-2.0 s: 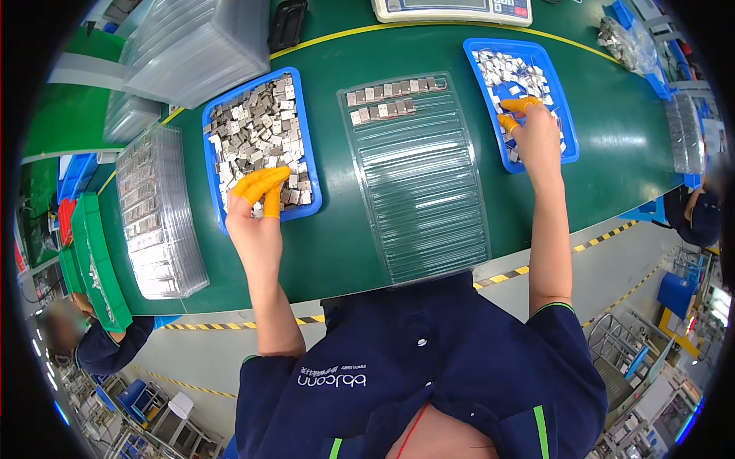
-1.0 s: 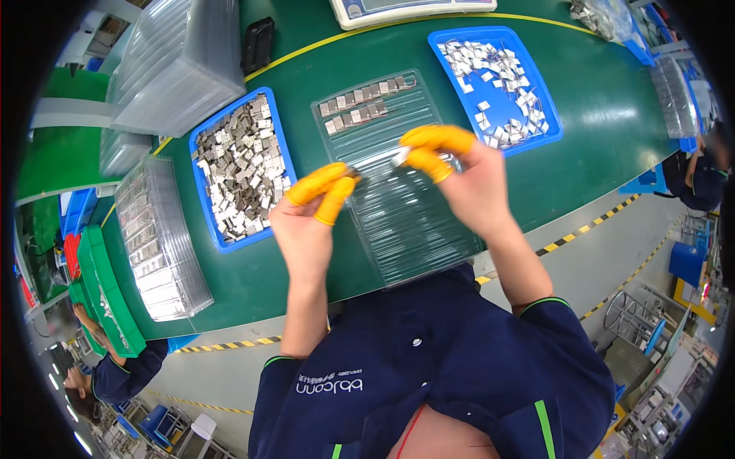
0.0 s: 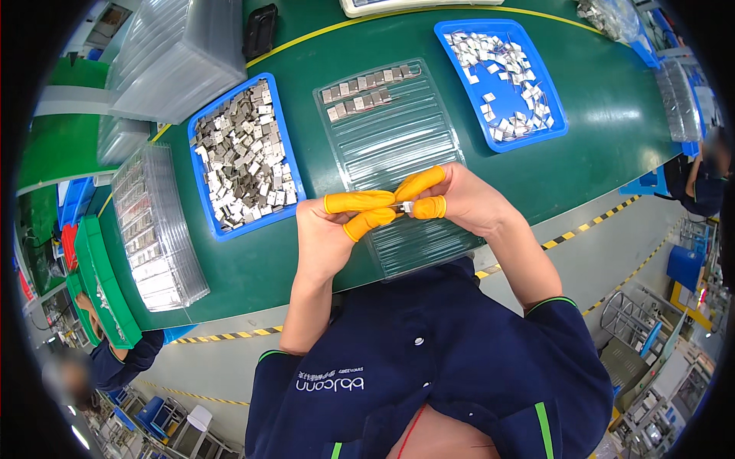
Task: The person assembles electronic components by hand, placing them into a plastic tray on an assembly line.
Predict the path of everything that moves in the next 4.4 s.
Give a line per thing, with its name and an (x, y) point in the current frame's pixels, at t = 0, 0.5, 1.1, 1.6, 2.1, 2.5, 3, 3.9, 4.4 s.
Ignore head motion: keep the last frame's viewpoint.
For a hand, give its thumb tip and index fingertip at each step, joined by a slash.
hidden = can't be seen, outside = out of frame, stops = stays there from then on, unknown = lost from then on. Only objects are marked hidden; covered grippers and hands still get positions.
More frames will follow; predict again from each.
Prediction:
small metal shell: (396, 208) (397, 172) (383, 164) (368, 160) (396, 93) stops
left hand: (385, 216)/(382, 194) (394, 175)/(390, 162) (386, 177)/(380, 172) (370, 175)/(370, 164) (377, 204)/(359, 201) (344, 211)/(330, 202) (262, 175)/(247, 162) (264, 163)/(257, 161) (292, 178)/(284, 162)
right hand: (407, 207)/(395, 195) (412, 176)/(408, 165) (408, 178)/(399, 140) (400, 177)/(394, 152) (418, 102)/(415, 89) (430, 87)/(426, 71) (498, 108)/(503, 97) (495, 105)/(496, 96) (476, 102)/(477, 86)

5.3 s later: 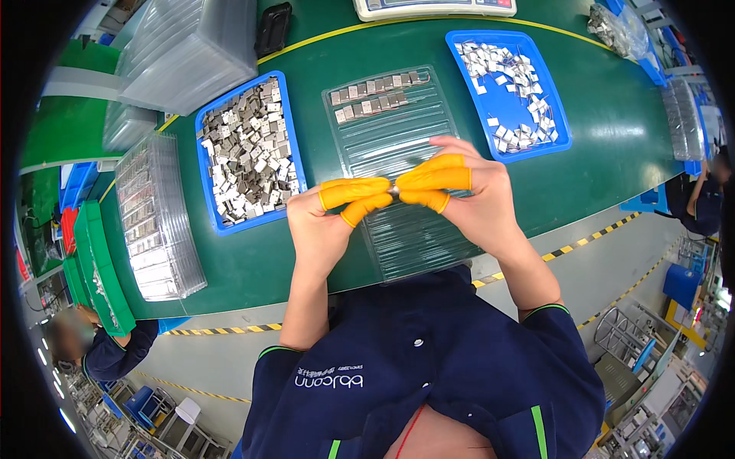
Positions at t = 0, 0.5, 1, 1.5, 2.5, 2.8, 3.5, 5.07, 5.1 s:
small metal shell: (388, 188) (398, 189) (386, 170) (385, 166) (411, 96) stops
left hand: (378, 197)/(378, 180) (393, 200)/(394, 185) (392, 181)/(391, 179) (388, 176)/(386, 164) (421, 149)/(404, 104) (426, 149)/(406, 105) (335, 204)/(311, 172) (338, 183)/(339, 168) (338, 186)/(340, 170)
right hand: (413, 193)/(409, 175) (409, 204)/(403, 183) (418, 187)/(400, 158) (409, 175)/(408, 163) (430, 103)/(427, 90) (429, 102)/(427, 90) (483, 98)/(484, 83) (384, 185)/(382, 163) (380, 187)/(378, 165)

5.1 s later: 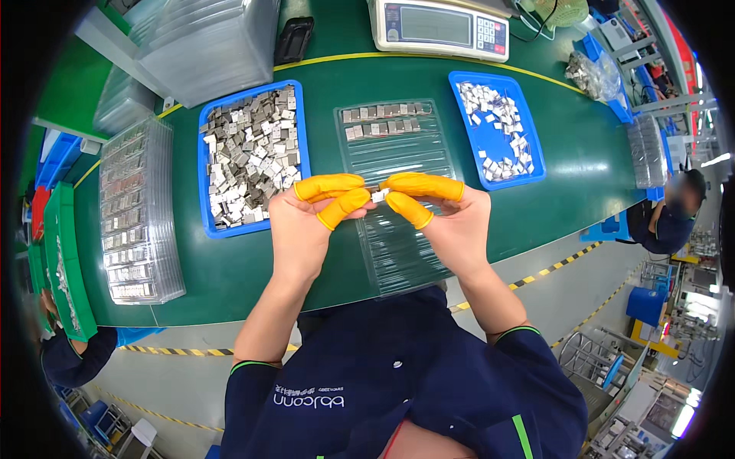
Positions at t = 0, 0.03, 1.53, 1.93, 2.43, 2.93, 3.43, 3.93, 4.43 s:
small metal shell: (370, 190) (369, 193) (400, 187) (391, 170) (438, 183) (456, 206) (414, 137) (439, 123) (424, 125)
left hand: (354, 193)/(354, 180) (354, 196)/(355, 182) (391, 203)/(383, 195) (389, 184)/(387, 180) (425, 195)/(424, 187) (436, 218)/(439, 205) (409, 149)/(401, 151) (423, 172)/(409, 124) (430, 181)/(409, 133)
right hand: (399, 198)/(399, 178) (395, 200)/(395, 180) (412, 207)/(406, 178) (452, 175)/(461, 153) (447, 195)/(432, 190) (454, 231)/(442, 220) (443, 163)/(446, 137) (445, 137)/(446, 128) (441, 137)/(437, 129)

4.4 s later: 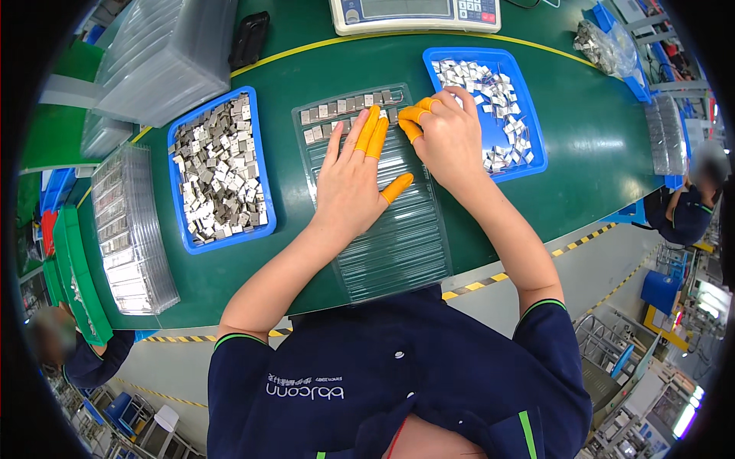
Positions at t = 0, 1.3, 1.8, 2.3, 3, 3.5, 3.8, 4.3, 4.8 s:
white wired component: hidden hidden hidden hidden hidden hidden hidden (516, 150) (422, 177)
left hand: (408, 176)/(381, 123) (407, 172)/(386, 122) (407, 170)/(385, 121) (411, 174)/(387, 121) (375, 251)/(347, 196) (334, 232)/(319, 191) (239, 192)/(228, 180) (256, 185)/(242, 180) (375, 258)/(370, 246)
right hand: (420, 124)/(415, 115) (424, 125)/(411, 114) (424, 130)/(413, 120) (436, 119)/(426, 104) (478, 148)/(484, 132) (472, 150)/(478, 134) (485, 151)/(487, 139) (520, 169)/(523, 150) (429, 187)/(432, 167)

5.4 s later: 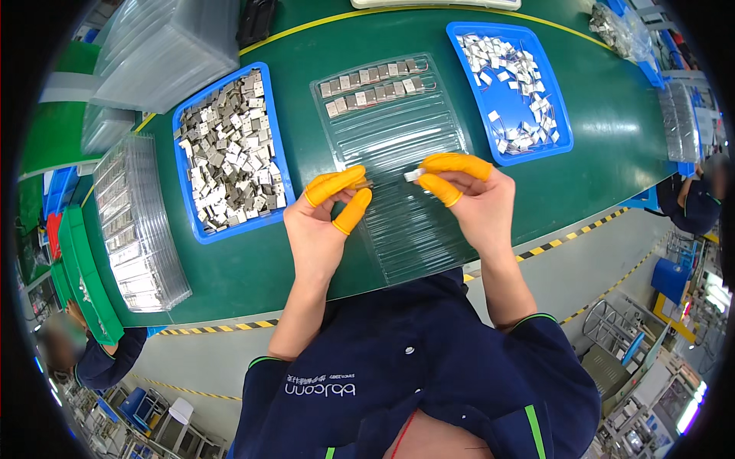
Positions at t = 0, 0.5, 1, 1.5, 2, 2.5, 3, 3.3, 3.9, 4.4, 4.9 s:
small metal shell: (363, 184) (388, 196) (390, 197) (363, 161) (338, 128) stops
white wired component: (412, 176) (397, 195) hidden hidden hidden hidden hidden hidden hidden hidden hidden
small metal shell: hidden hidden hidden hidden hidden hidden (288, 158) (327, 173) (350, 174) (365, 180) (381, 207)
white wired component: hidden hidden hidden hidden hidden hidden (495, 116) (504, 117) (420, 158) (386, 178) (390, 212)
left hand: (363, 200)/(353, 173) (379, 209)/(376, 189) (391, 216)/(390, 196) (325, 216)/(324, 200) (265, 175)/(247, 160) (267, 162)/(250, 148) (286, 170)/(281, 149) (324, 187)/(324, 166) (345, 189)/(340, 164) (355, 190)/(348, 167) (369, 221)/(369, 194)
right hand: (427, 182)/(431, 161) (409, 198)/(410, 179) (399, 206)/(394, 188) (365, 135)/(358, 127) (489, 113)/(495, 98) (521, 131)/(523, 117) (497, 123)/(506, 111) (503, 115)/(506, 96) (421, 161)/(422, 150) (391, 184)/(389, 149) (386, 220)/(386, 193)

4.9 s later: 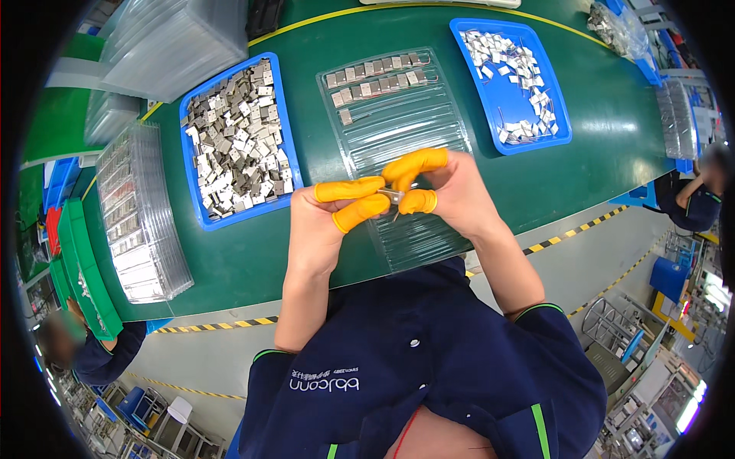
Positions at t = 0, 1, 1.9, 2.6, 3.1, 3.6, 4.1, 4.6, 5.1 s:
small metal shell: (387, 193) (363, 177) (354, 114) stops
small metal shell: hidden hidden hidden hidden (269, 138) (318, 154) (358, 155) (393, 157) (393, 175)
white wired component: hidden hidden hidden hidden hidden (496, 122) (508, 110) (412, 156) (404, 175)
left hand: (376, 206)/(376, 180) (357, 177)/(359, 172) (257, 153)/(247, 138) (267, 134)/(255, 120) (262, 146)/(259, 131) (309, 163)/(300, 142) (350, 162)/(345, 144) (386, 169)/(382, 149) (381, 187)/(378, 166)
right hand: (393, 205)/(392, 179) (388, 180)/(380, 165) (464, 92)/(460, 76) (512, 124)/(520, 113) (517, 121)/(522, 105) (517, 126)/(521, 115) (509, 122)/(513, 109) (426, 161)/(423, 138) (399, 185)/(394, 163)

